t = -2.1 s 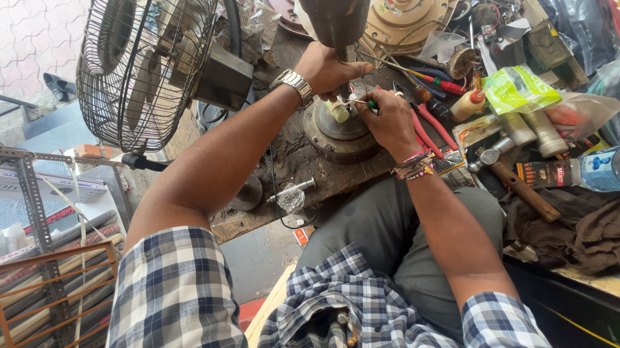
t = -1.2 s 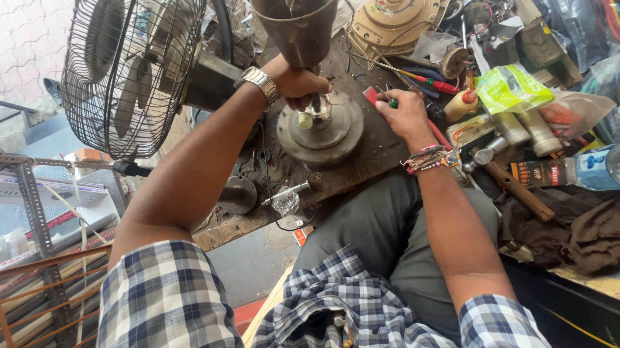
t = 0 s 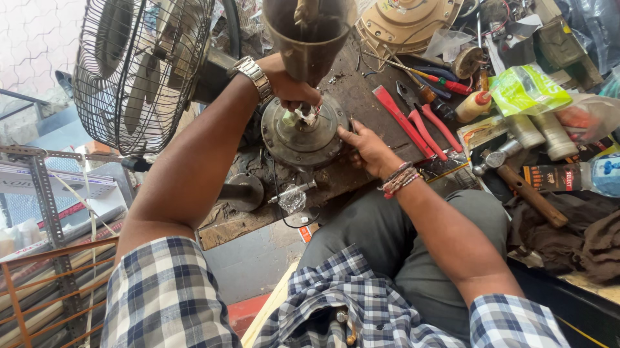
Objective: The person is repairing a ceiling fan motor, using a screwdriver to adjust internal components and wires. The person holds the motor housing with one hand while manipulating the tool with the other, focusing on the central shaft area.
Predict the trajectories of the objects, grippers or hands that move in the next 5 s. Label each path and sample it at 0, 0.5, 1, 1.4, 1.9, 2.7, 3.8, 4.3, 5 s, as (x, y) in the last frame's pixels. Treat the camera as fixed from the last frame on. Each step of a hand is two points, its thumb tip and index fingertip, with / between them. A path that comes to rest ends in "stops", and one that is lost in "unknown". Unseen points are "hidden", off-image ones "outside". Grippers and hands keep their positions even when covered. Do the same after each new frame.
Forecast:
ceiling fan motor with downrod and canopy: (305, 130) (302, 161) (304, 154) (304, 150) (329, 123) (323, 123) stops
small green-handled screwdriver: (354, 129) (351, 151) (352, 146) (361, 137) (389, 99) (344, 131) (362, 114) (361, 117) (357, 116)
left hand: (318, 102)/(299, 105) (311, 135)/(297, 133) (312, 133)/(294, 130) (315, 122)/(299, 122) (344, 86)/(322, 97) (348, 71)/(326, 80) stops
right hand: (339, 129)/(339, 126) (337, 155)/(334, 154) (340, 150)/(337, 140) (346, 139)/(342, 136) (370, 100)/(368, 95) (350, 121)/(332, 117) (352, 112)/(349, 101) (345, 108)/(349, 102) (345, 106)/(346, 100)

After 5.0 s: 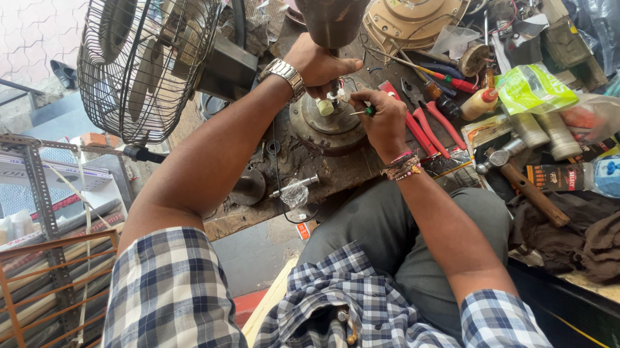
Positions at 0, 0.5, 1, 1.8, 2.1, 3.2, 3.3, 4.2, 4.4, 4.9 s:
small green-handled screwdriver: (365, 111) (359, 115) (356, 116) (393, 117) (397, 114) (358, 108) (358, 107) (356, 115) (355, 115) (407, 109)
right hand: (353, 101)/(355, 95) (353, 100)/(353, 96) (349, 98)/(351, 94) (389, 124)/(399, 118) (396, 116)/(399, 110) (345, 103)/(348, 95) (344, 103)/(348, 96) (352, 102)/(350, 94) (350, 101)/(351, 95) (400, 112)/(404, 106)

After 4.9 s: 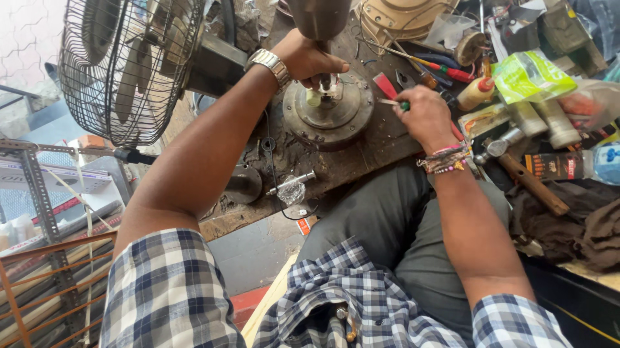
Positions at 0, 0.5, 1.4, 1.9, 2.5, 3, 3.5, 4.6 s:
small green-handled screwdriver: (399, 103) (389, 117) (390, 109) (384, 121) (361, 100) (354, 104) stops
left hand: (347, 67)/(329, 66) (344, 68)/(330, 66) (342, 64)/(324, 64) (335, 60)/(315, 58) (347, 70)/(329, 68) (347, 71)/(329, 65) (346, 71)/(326, 69) (346, 71)/(325, 69)
right hand: (392, 106)/(396, 100) (389, 123)/(389, 112) (387, 111)/(389, 105) (390, 110)/(393, 107) (346, 94)/(352, 91) (339, 101)/(343, 94) (338, 99)/(342, 96) (343, 98)/(343, 94)

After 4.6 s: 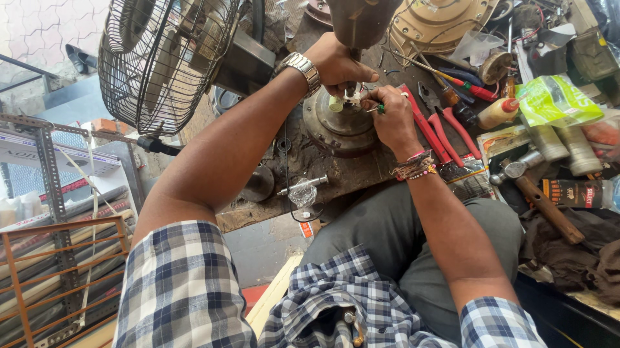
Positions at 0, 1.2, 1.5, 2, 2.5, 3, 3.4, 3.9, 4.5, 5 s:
small green-handled screwdriver: (378, 108) (367, 105) (365, 104) (365, 101) (361, 109) (366, 105) stops
left hand: (375, 77)/(354, 73) (373, 81)/(342, 84) (365, 98)/(345, 86) (352, 97)/(335, 88) (351, 96)/(336, 85) (352, 95)/(340, 85) (352, 95)/(340, 82) (354, 92)/(335, 69) stops
right hand: (367, 103)/(368, 99) (366, 103)/(367, 89) (364, 99)/(367, 87) (352, 102)/(364, 93) (355, 101)/(365, 101) (357, 100)/(371, 101) (352, 103)/(366, 103) (352, 102)/(363, 97) (351, 102)/(356, 94) (351, 104)/(356, 93)

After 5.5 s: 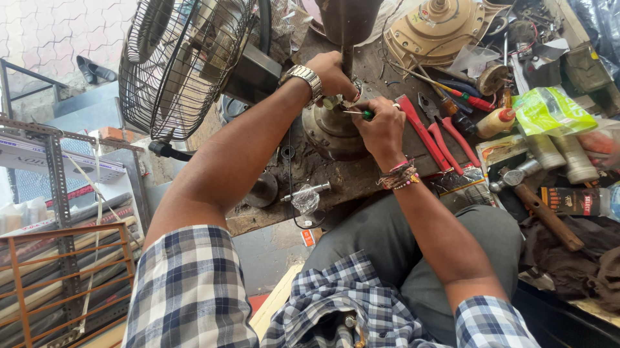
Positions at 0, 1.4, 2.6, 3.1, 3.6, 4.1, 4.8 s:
small green-handled screwdriver: (363, 114) (411, 139) (366, 117) (364, 116) (366, 106) (367, 106) (364, 111)
right hand: (352, 113)/(359, 109) (419, 140)/(411, 136) (353, 112)/(356, 107) (353, 111)/(358, 106) (362, 107)/(365, 100) stops

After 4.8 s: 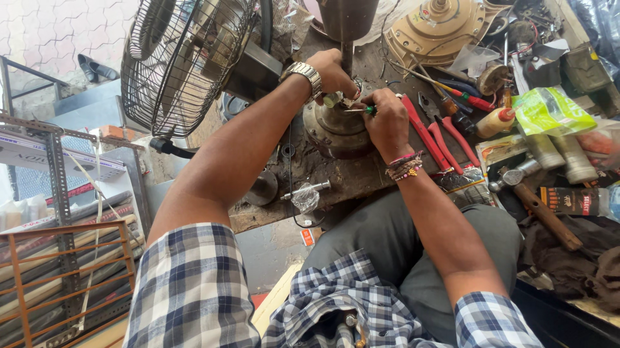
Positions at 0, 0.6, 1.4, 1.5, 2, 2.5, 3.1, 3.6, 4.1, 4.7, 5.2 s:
small green-handled screwdriver: (365, 110) (366, 109) (384, 119) (384, 121) (375, 120) stops
right hand: (361, 106)/(368, 101) (364, 107)/(368, 101) (382, 125)/(385, 113) (380, 128)/(385, 115) (372, 126)/(377, 115) stops

